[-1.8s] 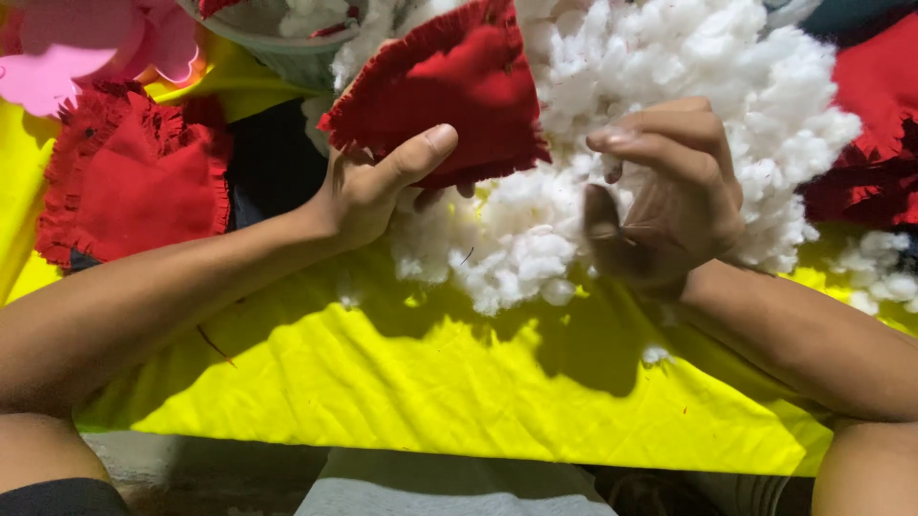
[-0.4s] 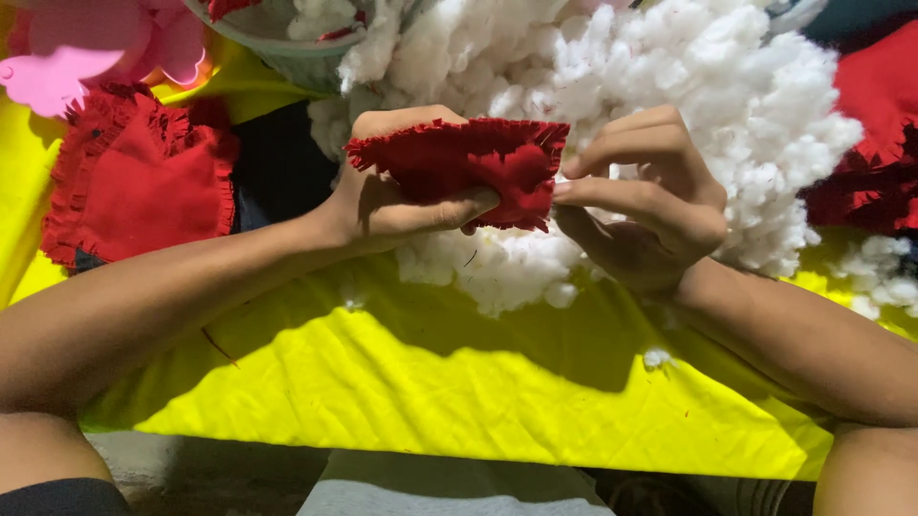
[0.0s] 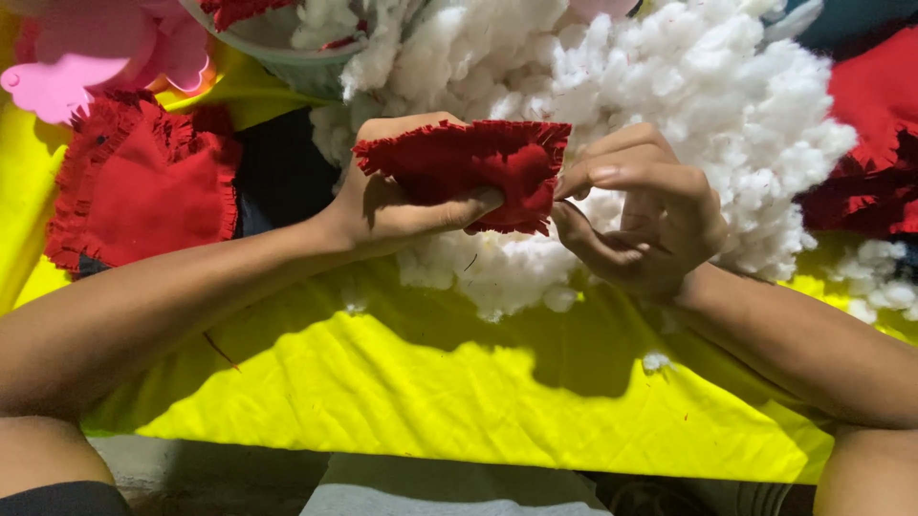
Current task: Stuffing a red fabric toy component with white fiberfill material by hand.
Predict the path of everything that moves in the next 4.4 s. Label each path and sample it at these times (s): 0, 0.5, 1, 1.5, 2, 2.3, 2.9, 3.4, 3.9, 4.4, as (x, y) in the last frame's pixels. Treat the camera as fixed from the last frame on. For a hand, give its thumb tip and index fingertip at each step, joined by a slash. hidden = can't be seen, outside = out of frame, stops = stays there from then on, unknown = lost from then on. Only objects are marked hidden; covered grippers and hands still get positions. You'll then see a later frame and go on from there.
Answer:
red fabric pouch with frayed edges: (470, 169) (480, 174) (486, 185) (498, 218) (504, 224) (503, 193) (504, 235) (484, 160) (495, 178) (498, 191)
left hand: (491, 203)/(496, 151) (505, 209)/(490, 145) (508, 229)/(500, 173) (508, 234)/(511, 193) (505, 245)/(505, 202) (487, 196)/(487, 166) (513, 253)/(518, 216) (471, 157)/(462, 163) (476, 189)/(497, 168) (481, 207)/(513, 170)
right hand: (561, 196)/(602, 181) (538, 196)/(597, 82) (543, 196)/(580, 89) (540, 220)/(556, 127) (535, 221)/(571, 133) (547, 211)/(580, 131) (543, 232)/(547, 131) (560, 171)/(586, 125) (546, 205)/(551, 185) (510, 224)/(527, 209)

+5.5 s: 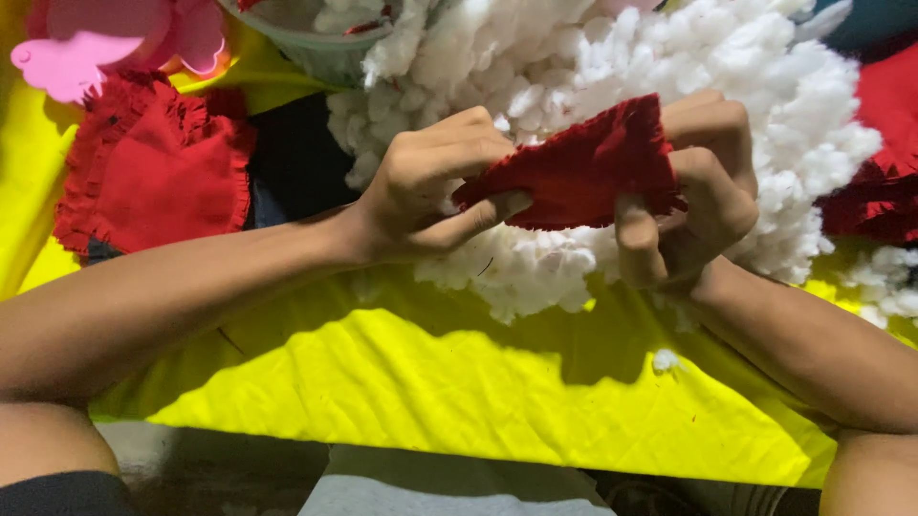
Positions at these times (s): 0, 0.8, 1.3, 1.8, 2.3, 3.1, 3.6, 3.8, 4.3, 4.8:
red fabric pouch with frayed edges: (581, 171) (525, 151) (475, 107) (512, 178) (514, 187) stops
small tuft of white fiberfill: hidden hidden hidden hidden (600, 163) (565, 184) hidden hidden hidden hidden
left hand: (522, 196)/(529, 172) (505, 178)/(516, 132) (465, 110)/(458, 96) (508, 184)/(491, 189) (517, 200)/(531, 175) (509, 201)/(531, 187) (511, 196)/(534, 190) (511, 193)/(539, 179) (513, 195)/(545, 169) (511, 179)/(543, 156)
right hand: (635, 203)/(635, 192) (575, 171)/(607, 159) (541, 162)/(544, 147) (541, 192)/(580, 140) (610, 165)/(622, 168) (555, 200)/(584, 188) (565, 213)/(598, 192) (542, 214)/(577, 177) (540, 212)/(585, 164) (546, 195)/(587, 142)

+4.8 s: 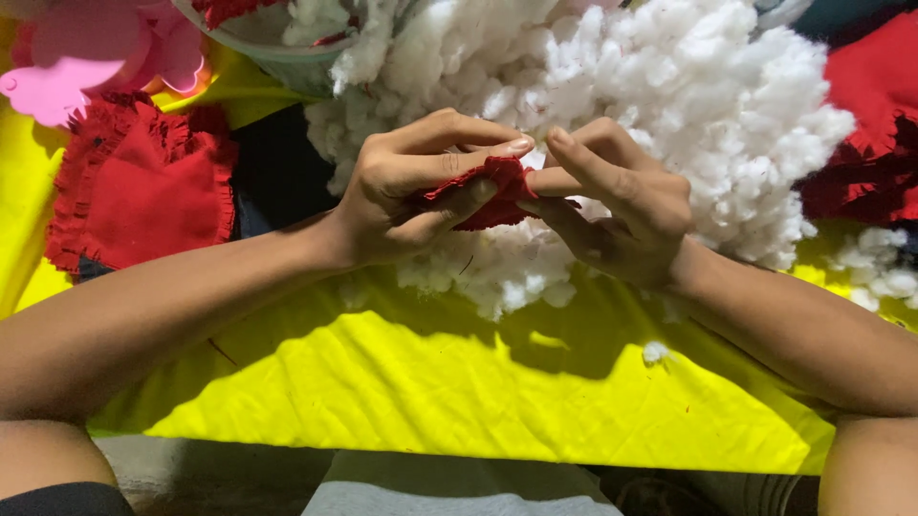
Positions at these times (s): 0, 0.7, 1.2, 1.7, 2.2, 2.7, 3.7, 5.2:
red fabric pouch with frayed edges: (491, 191) (497, 195) (492, 172) (488, 155) (454, 72) (470, 83) (498, 160) (500, 174)
small tuft of white fiberfill: hidden hidden hidden hidden hidden (507, 166) (599, 138) (583, 177)
left hand: (488, 179)/(518, 155) (496, 198)/(522, 168) (497, 188)/(507, 129) (498, 177)/(484, 96) (460, 139)/(447, 35) (495, 163)/(458, 40) (496, 191)/(511, 184) (510, 192)/(511, 188)
right hand: (525, 193)/(558, 139) (500, 205)/(532, 128) (507, 186)/(542, 110) (517, 199)/(559, 139) (528, 162)/(537, 167) (520, 177)/(520, 162) (609, 150)/(636, 145) (616, 164)/(620, 161)

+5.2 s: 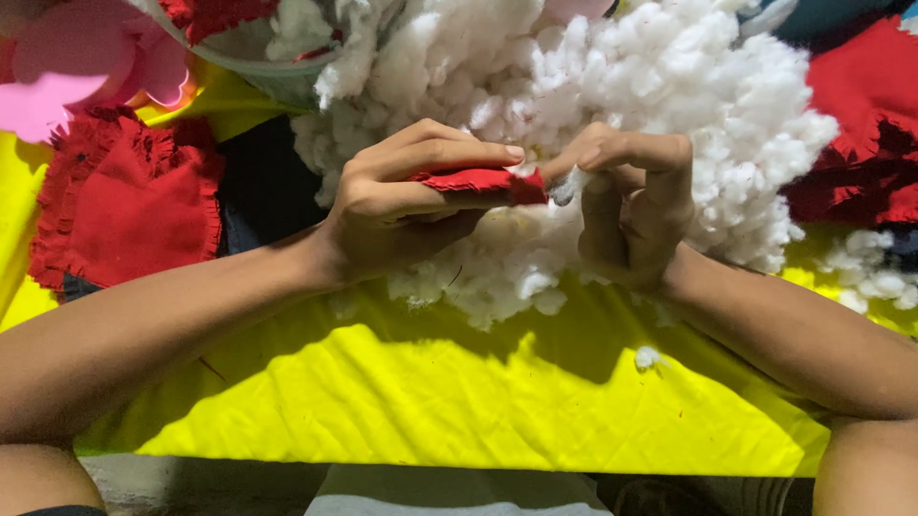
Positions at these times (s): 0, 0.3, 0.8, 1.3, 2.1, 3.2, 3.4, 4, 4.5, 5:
red fabric pouch with frayed edges: (485, 185) (495, 180) (485, 180) (479, 185) (477, 181) (472, 168) (469, 169) (471, 171) (470, 197) (474, 202)
small tuft of white fiberfill: (567, 186) (584, 169) (574, 177) (520, 164) hidden hidden hidden hidden hidden hidden
left hand: (495, 202)/(496, 198) (495, 198)/(490, 186) (489, 203)/(484, 184) (488, 205)/(492, 196) (488, 192)/(487, 185) (480, 172)/(497, 169) (476, 172)/(495, 172) (497, 193)/(492, 179) (489, 217)/(493, 184) (491, 222)/(499, 185)
right hand: (599, 173)/(603, 171) (623, 203)/(612, 164) (584, 185)/(602, 184) (512, 214)/(538, 173) (560, 218)/(531, 198) (532, 189)/(548, 173) (531, 191)/(554, 168) (509, 196)/(529, 181) (522, 209)/(507, 193) (519, 206)/(513, 199)

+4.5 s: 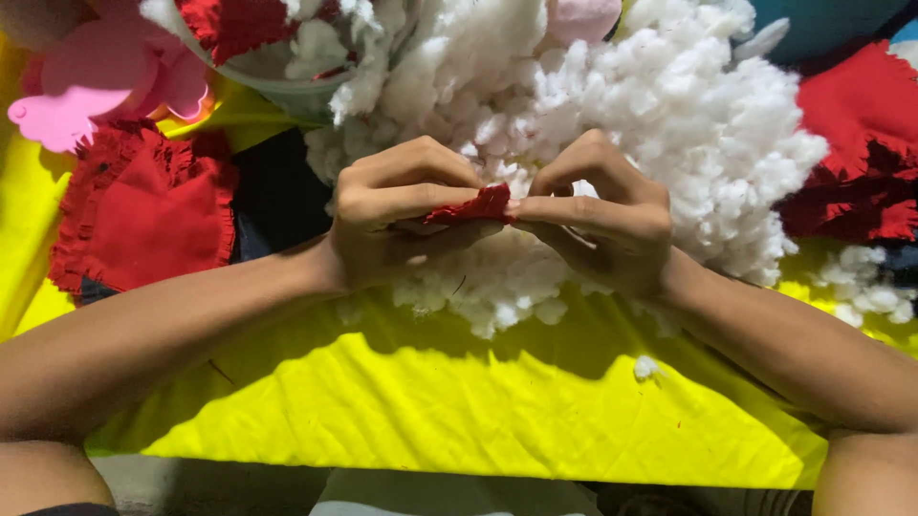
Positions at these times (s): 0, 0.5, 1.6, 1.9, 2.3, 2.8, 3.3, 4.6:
red fabric pouch with frayed edges: (473, 208) (477, 212) (480, 208) (475, 188) (476, 193) (472, 175) (482, 202) (463, 145)
left hand: (491, 227)/(496, 196) (493, 232)/(502, 197) (475, 217)/(475, 185) (457, 190)/(471, 155) (467, 182)/(473, 162) (483, 189)/(473, 180) (479, 197)/(484, 186) (511, 235)/(410, 104)
right hand: (523, 219)/(509, 204) (521, 217)/(515, 210) (501, 239)/(490, 216) (489, 262)/(487, 203) (500, 252)/(494, 219) (493, 264)/(481, 172) (506, 228)/(521, 208) (501, 231)/(521, 199)

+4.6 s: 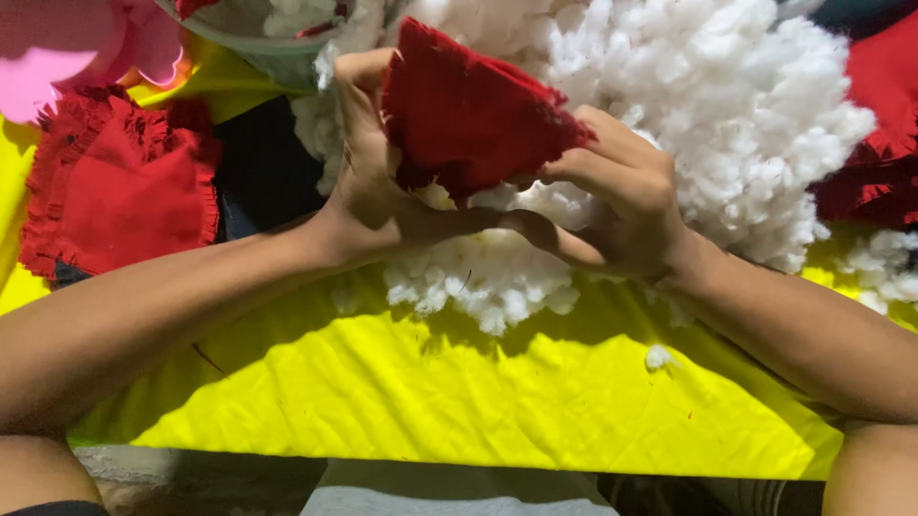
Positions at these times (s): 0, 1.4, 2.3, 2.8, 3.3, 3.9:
red fabric pouch with frayed edges: (470, 118) (474, 159) (488, 183) (487, 193) (485, 189) (482, 186)
small tuft of white fiberfill: hidden (588, 166) (558, 172) (560, 201) (548, 188) hidden
left hand: (521, 219)/(411, 69) (510, 204)/(459, 113) (498, 199)/(471, 147) (497, 206)/(478, 157) (496, 201)/(476, 159) (494, 208)/(478, 150)
right hand: (511, 215)/(534, 179) (606, 168)/(615, 145) (588, 186)/(599, 193) (581, 191)/(600, 204) (559, 194)/(544, 194) (525, 206)/(574, 156)

